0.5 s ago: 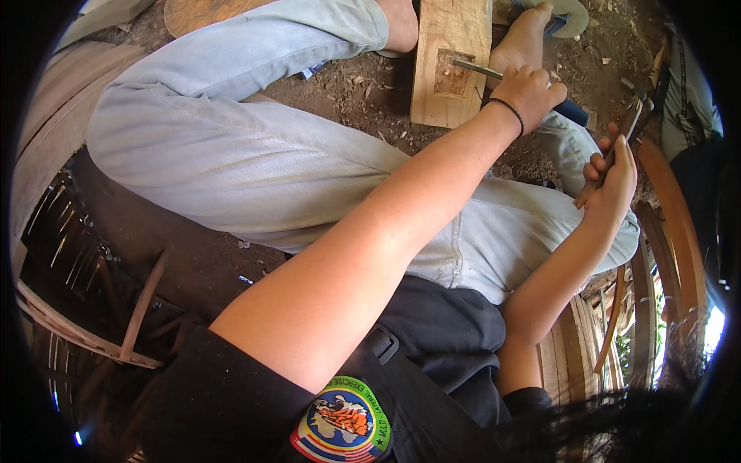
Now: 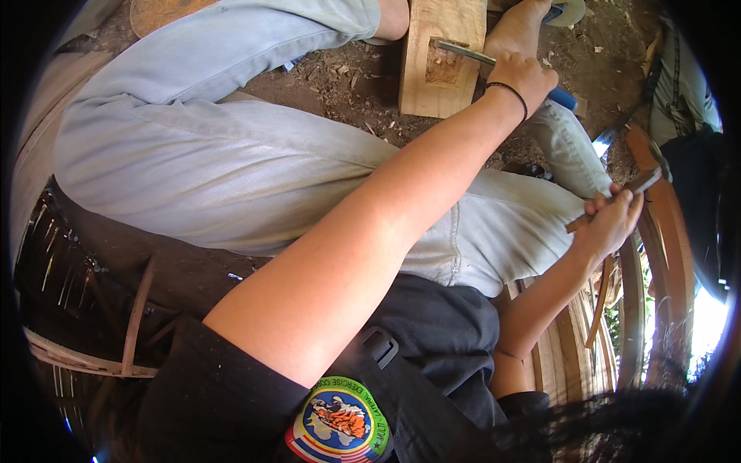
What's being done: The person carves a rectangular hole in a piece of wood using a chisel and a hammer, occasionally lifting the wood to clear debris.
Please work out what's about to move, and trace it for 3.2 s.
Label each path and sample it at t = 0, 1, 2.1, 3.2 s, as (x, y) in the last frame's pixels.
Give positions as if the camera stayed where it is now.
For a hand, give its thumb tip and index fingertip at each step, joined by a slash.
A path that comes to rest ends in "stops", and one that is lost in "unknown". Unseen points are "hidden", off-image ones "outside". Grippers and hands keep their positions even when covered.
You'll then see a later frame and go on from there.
hammer with wooden handle: (626, 192) (610, 150) (579, 155) (578, 157)
left hand: (538, 84)/(543, 81) (542, 84)/(545, 80) (533, 75)/(532, 71) (538, 69)/(535, 62)
right hand: (624, 186)/(630, 176) (610, 154)/(613, 140) (600, 158)/(595, 152) (638, 192)/(635, 186)

